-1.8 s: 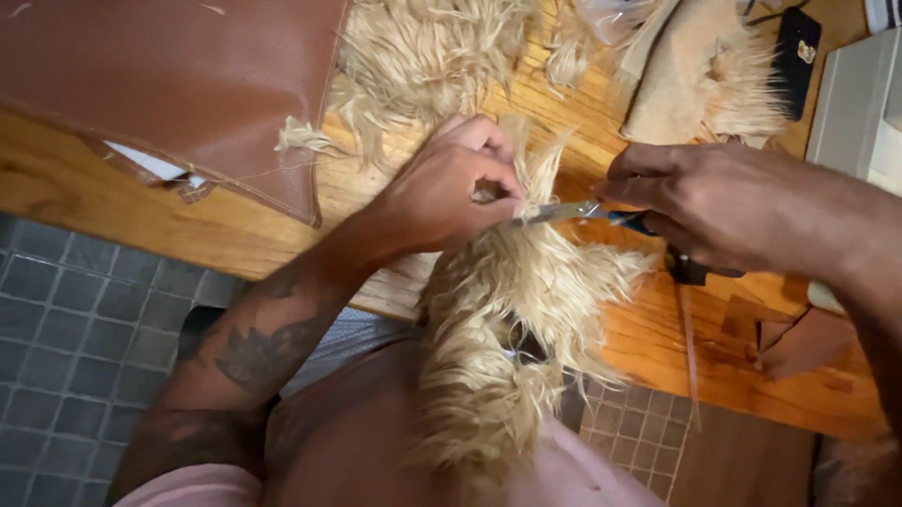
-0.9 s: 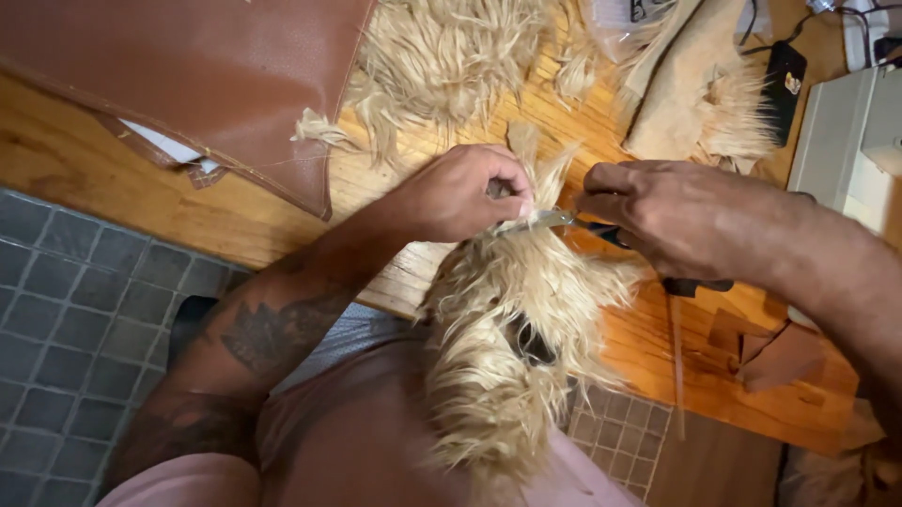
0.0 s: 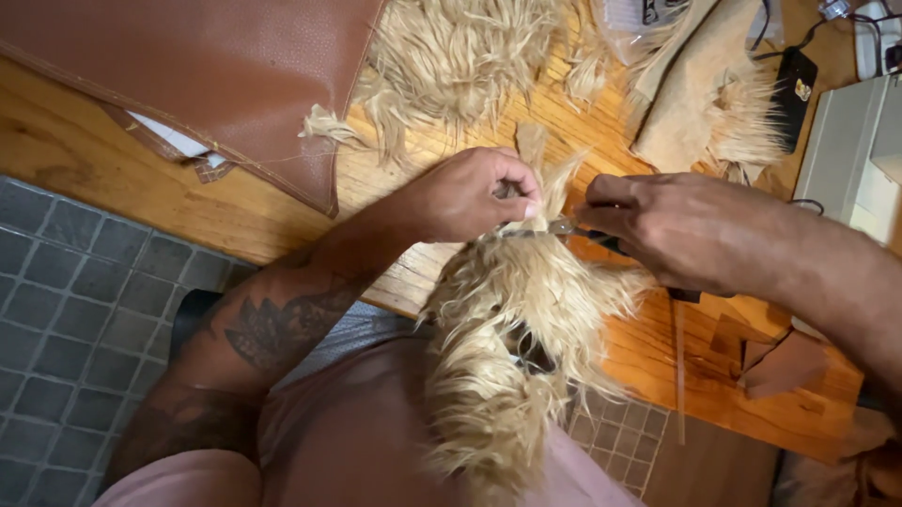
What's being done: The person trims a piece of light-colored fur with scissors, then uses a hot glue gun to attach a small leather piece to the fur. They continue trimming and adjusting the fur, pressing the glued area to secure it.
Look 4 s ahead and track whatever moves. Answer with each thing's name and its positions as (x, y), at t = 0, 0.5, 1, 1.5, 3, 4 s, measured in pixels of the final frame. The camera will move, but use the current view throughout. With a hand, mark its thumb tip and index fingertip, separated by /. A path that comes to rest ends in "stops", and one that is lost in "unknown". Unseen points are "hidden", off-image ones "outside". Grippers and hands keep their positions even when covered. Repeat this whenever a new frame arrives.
blue-handled scissors: (567, 228) (556, 236) (547, 234) (547, 236) (617, 185) (636, 193)
shaggy blond fur mask: (516, 327) (510, 329) (511, 334) (515, 330) (530, 325) (531, 343)
left hand: (534, 208)/(533, 215) (540, 209)/(536, 214) (540, 209)/(535, 213) (522, 175)/(528, 179) (504, 207)/(495, 194) (569, 242)/(560, 219)
right hand: (660, 250)/(683, 278) (618, 247)/(623, 259) (622, 242)/(648, 276) (586, 281)/(575, 221) (678, 217)/(632, 168) (553, 236)/(563, 236)

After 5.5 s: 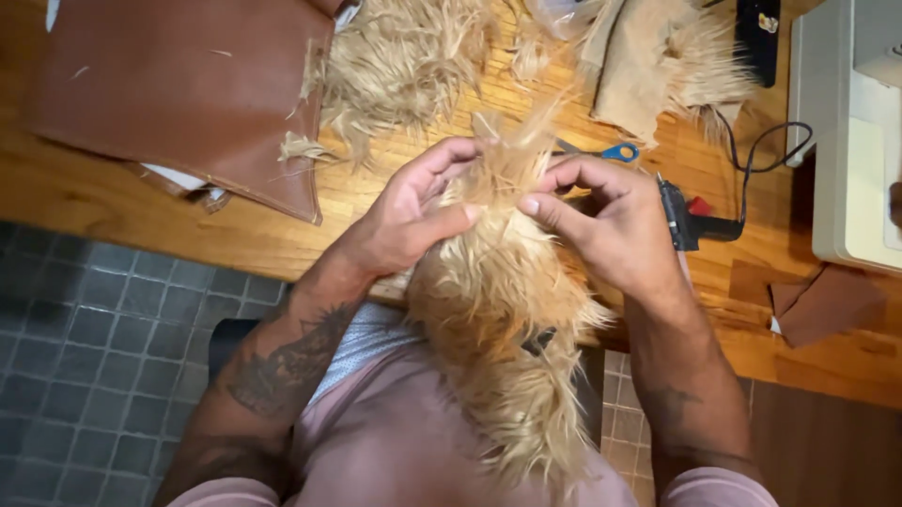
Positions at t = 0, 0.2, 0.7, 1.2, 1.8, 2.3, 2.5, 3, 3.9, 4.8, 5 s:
shaggy blond fur mask: (505, 303) (501, 311) (512, 315) (511, 315) (517, 311) (522, 309) (519, 316) (517, 310) (505, 308) stops
left hand: (480, 211)/(493, 155) (486, 216)/(493, 160) (489, 221)/(529, 220) (375, 182)/(389, 205) (477, 237)/(499, 190) (504, 274)/(509, 189) (508, 294)/(508, 194) (504, 272)/(499, 201) (481, 217)/(495, 195) (479, 234)/(446, 141) (468, 230)/(477, 217)
right hand: (519, 201)/(534, 195) (515, 207)/(532, 202) (577, 207)/(576, 188) (576, 200)/(577, 181) (541, 224)/(568, 158) (580, 205)/(587, 224) (524, 274)/(526, 240) (619, 261)/(626, 310) (507, 182)/(533, 108) (535, 198)/(524, 119) (542, 202)/(531, 120)

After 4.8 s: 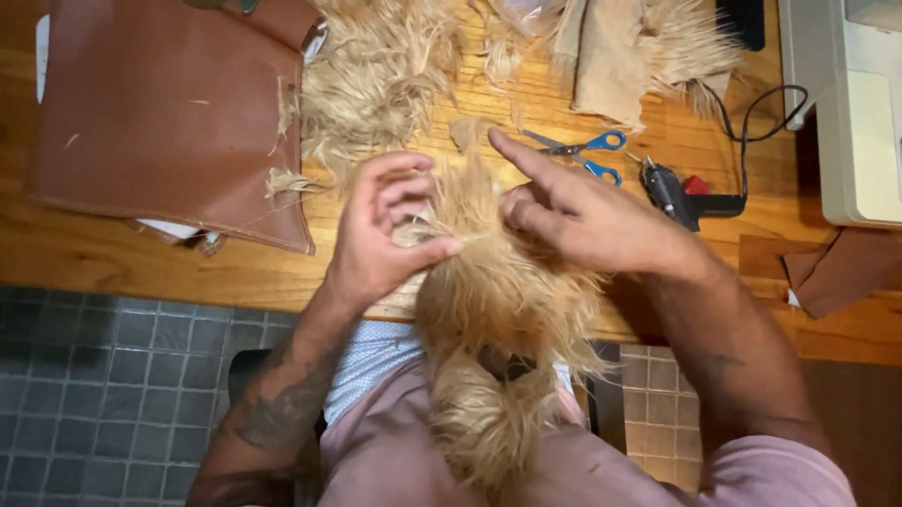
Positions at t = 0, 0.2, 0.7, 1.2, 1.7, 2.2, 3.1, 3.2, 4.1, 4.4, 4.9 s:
shaggy blond fur mask: (499, 321) (497, 321) (497, 322) (483, 326) (485, 288) (480, 307) (473, 326) (476, 328) (502, 331) stops
black hot glue gun: (678, 199) (678, 199) (678, 199) (678, 199) (678, 199) (673, 201) (670, 203) (670, 203) (589, 233) stops
left hand: (457, 251)/(415, 162) (448, 246)/(456, 232) (468, 234)/(463, 232) (467, 210)/(474, 195) (452, 206)/(455, 177) (443, 211)/(463, 186) (444, 238)/(468, 208) (447, 237)/(467, 208) (486, 231)/(507, 214) stops
right hand: (510, 208)/(492, 128) (519, 211)/(499, 129) (510, 223)/(497, 186) (482, 281)/(481, 206) (431, 392)/(422, 315) (609, 129)/(607, 122) (719, 228)/(685, 190) (703, 231)/(687, 187) (574, 256)/(591, 245) (572, 259)/(611, 250) (579, 263)/(615, 254)

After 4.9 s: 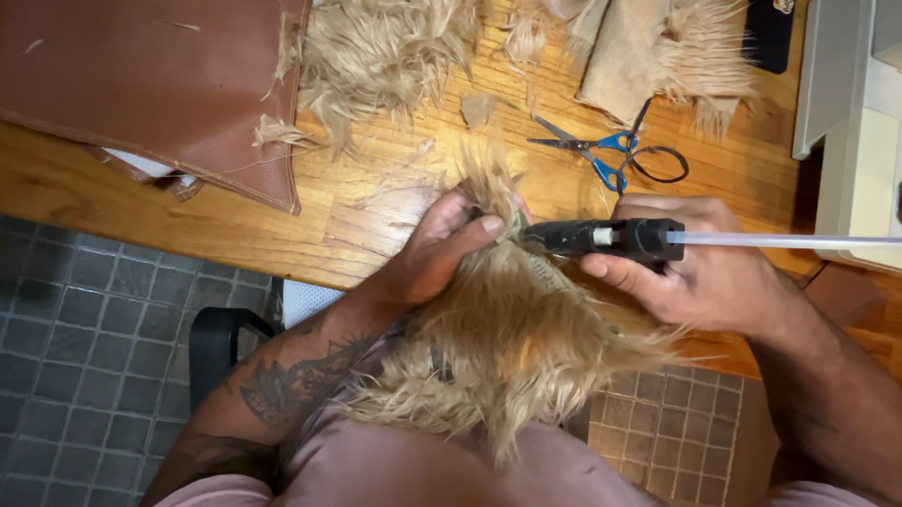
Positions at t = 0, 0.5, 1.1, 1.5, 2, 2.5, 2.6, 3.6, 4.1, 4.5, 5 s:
shaggy blond fur mask: (500, 327) (501, 328) (497, 326) (492, 325) (478, 319) (479, 318) (480, 318) (487, 330) (501, 329) (506, 329) (500, 323)
black hot glue gun: (613, 238) (616, 231) (649, 238) (707, 233) (747, 239) (737, 239) stops
left hand: (497, 220)/(516, 205) (499, 227)/(520, 205) (506, 232)/(515, 215) (500, 236)/(516, 221) (478, 189)/(506, 221) (365, 170)/(492, 157) (395, 162)/(486, 159) (503, 195)/(501, 173) (487, 174)/(482, 194) (480, 170)/(491, 190) (450, 153)/(476, 169)
right hand: (588, 264)/(623, 259) (589, 252)/(631, 254) (643, 257)/(617, 242) (691, 255)/(688, 225) (724, 275)/(759, 234) (751, 262)/(819, 203) (709, 213)/(720, 199) (457, 241)/(495, 159) (521, 191)/(529, 141) (531, 181)/(532, 138) (568, 198)/(561, 159)

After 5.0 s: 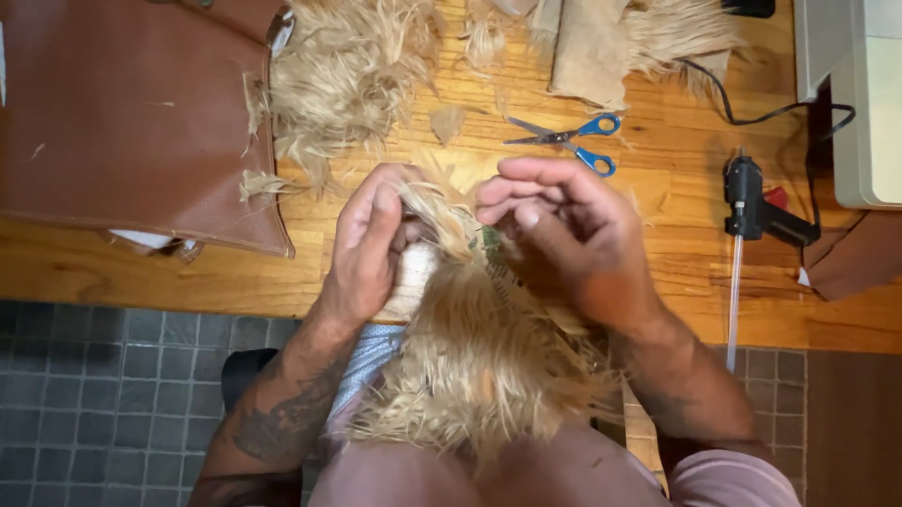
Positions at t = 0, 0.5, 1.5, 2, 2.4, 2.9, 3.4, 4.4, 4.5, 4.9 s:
shaggy blond fur mask: (474, 345) (432, 336) (570, 179) (559, 130) (533, 192) (445, 90) (464, 93) (396, 97) (381, 93) (391, 62)
left hand: (391, 188)/(430, 194) (387, 200)/(437, 203) (437, 266)/(460, 263) (409, 228)/(417, 232) (440, 136)/(419, 188) (335, 46)/(366, 24) (369, 83)/(415, 47) (317, 79)/(334, 32) (297, 83)/(351, 33) (306, 64)/(332, 30)
right hand: (518, 211)/(507, 172) (535, 259)/(522, 174) (558, 221)/(553, 220) (574, 215)/(554, 212) (569, 177)/(521, 183) (553, 99)/(491, 117) (517, 115)/(552, 57) (396, 291)/(383, 259) (427, 309)/(408, 266) (426, 238)/(412, 231)

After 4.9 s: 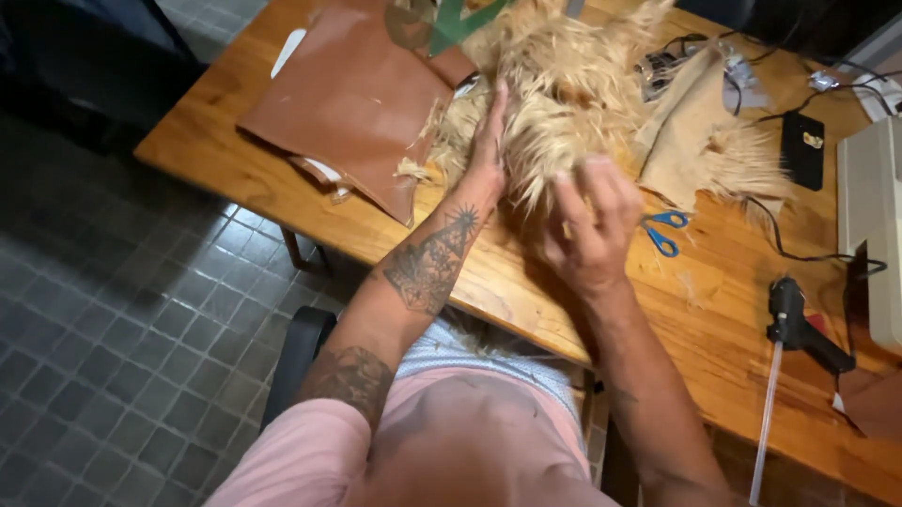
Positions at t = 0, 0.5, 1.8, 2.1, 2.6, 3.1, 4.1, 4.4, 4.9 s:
shaggy blond fur mask: (567, 92) (565, 95) (562, 109) (550, 114) (567, 114) (561, 147) (574, 153) (579, 157) (573, 152)
left hand: (501, 86)/(511, 83) (499, 80)/(523, 80) (490, 82)/(505, 73) (479, 75)/(497, 71) (499, 81)/(497, 84) (504, 92)/(516, 82) (522, 102)/(525, 88) (522, 99)/(543, 90) (515, 97)/(529, 85)
right hand: (552, 203)/(561, 176) (555, 197)/(559, 199) (563, 166)/(546, 160) (583, 174)/(588, 188) (538, 222)/(523, 200) (580, 137)/(624, 117) (594, 176)/(606, 150) (601, 159)/(641, 141) (649, 130)/(648, 145)

